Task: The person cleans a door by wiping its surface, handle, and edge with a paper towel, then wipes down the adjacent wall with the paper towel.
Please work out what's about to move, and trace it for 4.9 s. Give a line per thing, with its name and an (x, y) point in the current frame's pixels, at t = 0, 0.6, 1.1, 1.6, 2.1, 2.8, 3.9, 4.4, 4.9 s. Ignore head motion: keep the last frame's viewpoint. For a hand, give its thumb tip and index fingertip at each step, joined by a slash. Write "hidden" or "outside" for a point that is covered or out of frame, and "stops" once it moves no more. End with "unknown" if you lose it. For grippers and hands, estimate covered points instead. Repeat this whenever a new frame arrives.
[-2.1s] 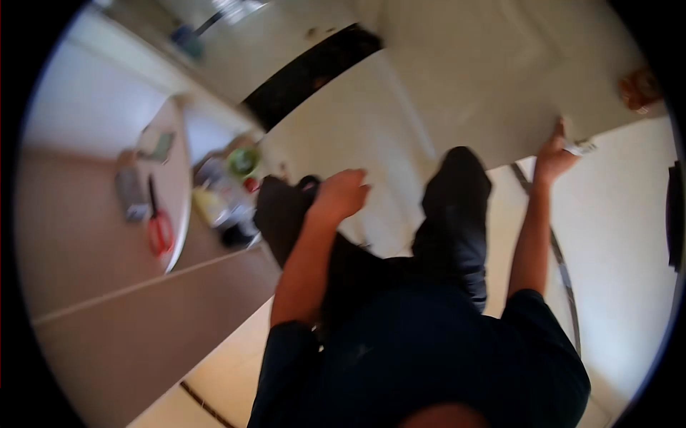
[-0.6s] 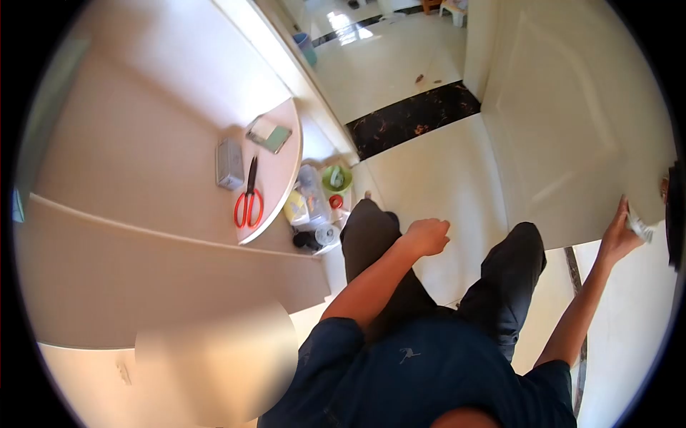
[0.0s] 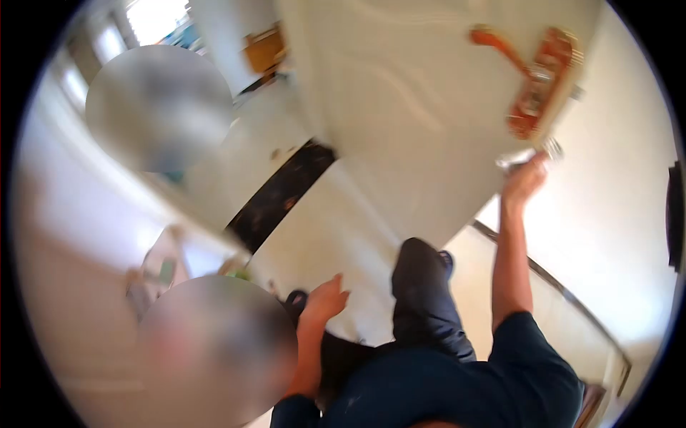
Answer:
patterned white paper towel: (525, 157) (529, 151) (482, 210) (483, 217) (482, 219) (459, 236) (450, 241) hidden hidden
right hand: (540, 147)/(519, 148) (544, 142)/(520, 132) (491, 192)/(486, 185) (489, 195)/(483, 188) (489, 198)/(479, 190) (469, 203)/(451, 197) (455, 208)/(443, 206) (447, 195)/(436, 196) (448, 179)/(436, 182)

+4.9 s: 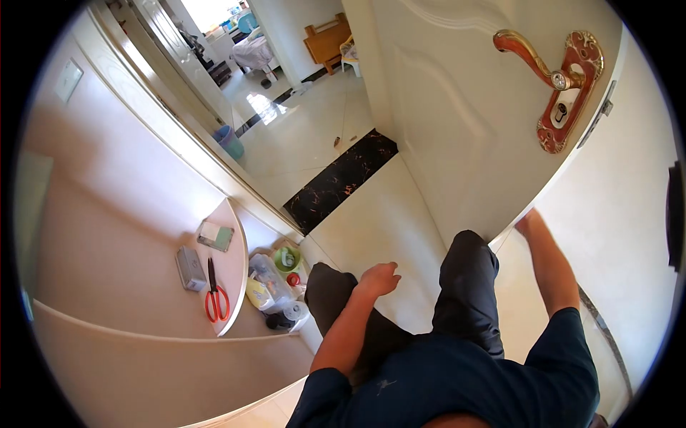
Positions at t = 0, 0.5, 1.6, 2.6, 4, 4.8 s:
patterned white paper towel: hidden hidden (537, 208) (492, 221) (493, 142) (550, 146)
white door with ornate handle: (482, 91) (482, 91) (482, 91) (482, 91) (495, 65) (529, 2)
left hand: (398, 274)/(393, 264) (397, 274)/(393, 264) (397, 276)/(392, 268) (443, 253)/(435, 221) (507, 155)/(477, 121) (560, 163)/(542, 115)
right hand: (504, 181)/(492, 183) (509, 180)/(496, 182) (552, 184)/(524, 173) (491, 240)/(495, 202) (542, 196)/(531, 176) (573, 170)/(564, 162)

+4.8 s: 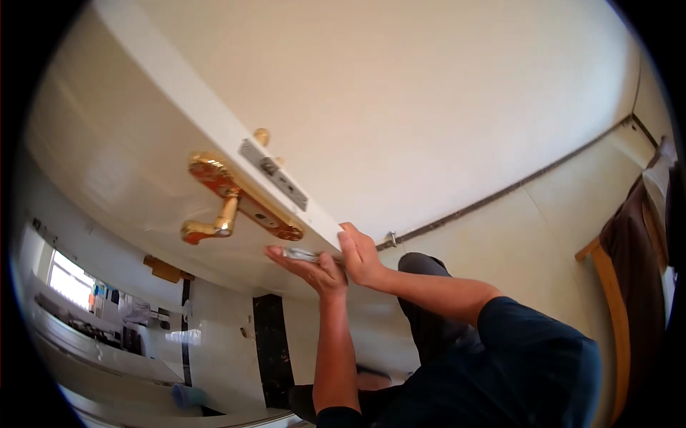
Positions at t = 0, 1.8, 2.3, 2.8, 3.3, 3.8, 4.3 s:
patterned white paper towel: (302, 255) (321, 337) (301, 382) (323, 367) (353, 345) (388, 282) (401, 259)
white door with ornate handle: (171, 182) (225, 249) (241, 268) (252, 159) stops
left hand: (325, 250)/(272, 245) (323, 334)/(310, 335) (284, 379)/(288, 375) unknown
right hand: (343, 231)/(334, 231) (334, 330)/(320, 311) (379, 349)/(378, 348) unknown

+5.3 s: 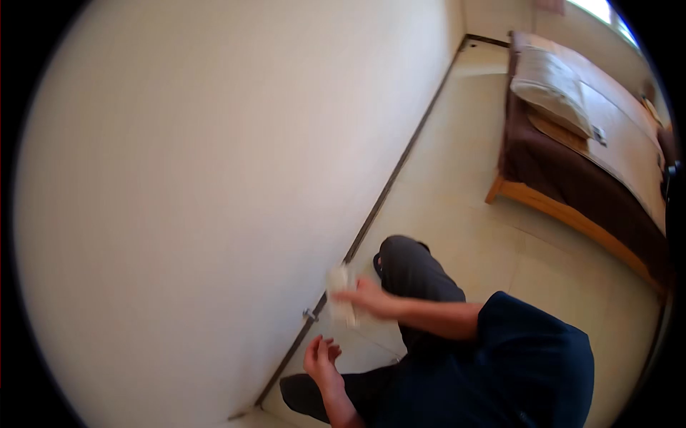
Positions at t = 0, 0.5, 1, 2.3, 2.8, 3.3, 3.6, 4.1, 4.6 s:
patterned white paper towel: (342, 293) (292, 163) (277, 127) (153, 183) (146, 216) (164, 285) (96, 234) (60, 114) (56, 96)
left hand: (322, 340)/(320, 335) (270, 398)/(267, 397) (263, 392)/(264, 392) (263, 400)/(265, 399) (262, 399)/(264, 399) (267, 396)/(261, 397) (268, 398)/(262, 399) (266, 395)/(262, 397) (262, 383)/(258, 385)
right hand: (335, 291)/(335, 293) (287, 156)/(289, 165) (273, 117)/(271, 123) (175, 174)/(145, 173) (168, 203)/(146, 216) (178, 268)/(164, 286) (120, 230)/(92, 242) (76, 169)/(52, 165) (70, 108)/(48, 106)

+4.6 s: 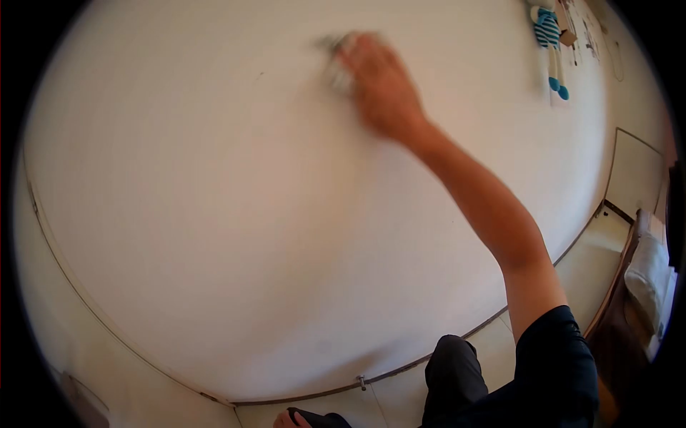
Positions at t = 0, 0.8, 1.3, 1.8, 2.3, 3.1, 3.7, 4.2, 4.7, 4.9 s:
patterned white paper towel: (341, 62) (307, 189) (295, 253) (347, 256) (375, 291) (457, 263) (483, 240) (490, 205) (492, 243) (478, 255)
left hand: (298, 414)/(290, 412) (333, 403)/(325, 400) (354, 411)/(349, 410) (368, 413)/(363, 410) (320, 372)/(319, 363) (323, 240)/(330, 215) (316, 234)/(323, 209) (326, 234)/(329, 207) (325, 238)/(330, 211) (321, 238)/(326, 213)
right hand: (348, 90)/(327, 61) (264, 223)/(235, 211) (306, 252)/(278, 248) (372, 264)/(351, 265) (394, 300)/(381, 296) (456, 262)/(466, 255) (473, 240)/(481, 236) (480, 204)/(485, 205) (494, 238)/(495, 240) (475, 254)/(481, 252)

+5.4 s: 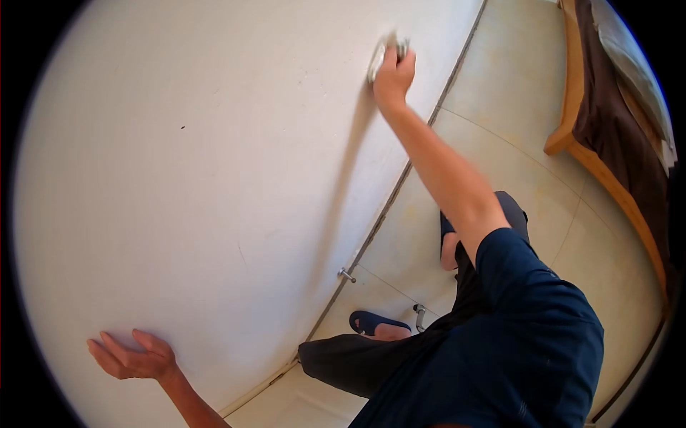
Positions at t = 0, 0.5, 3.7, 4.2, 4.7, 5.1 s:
patterned white paper towel: (386, 56) (374, 112) hidden (296, 264) (249, 287) (306, 278)
right hand: (390, 44)/(390, 50) (372, 107)/(376, 105) unknown

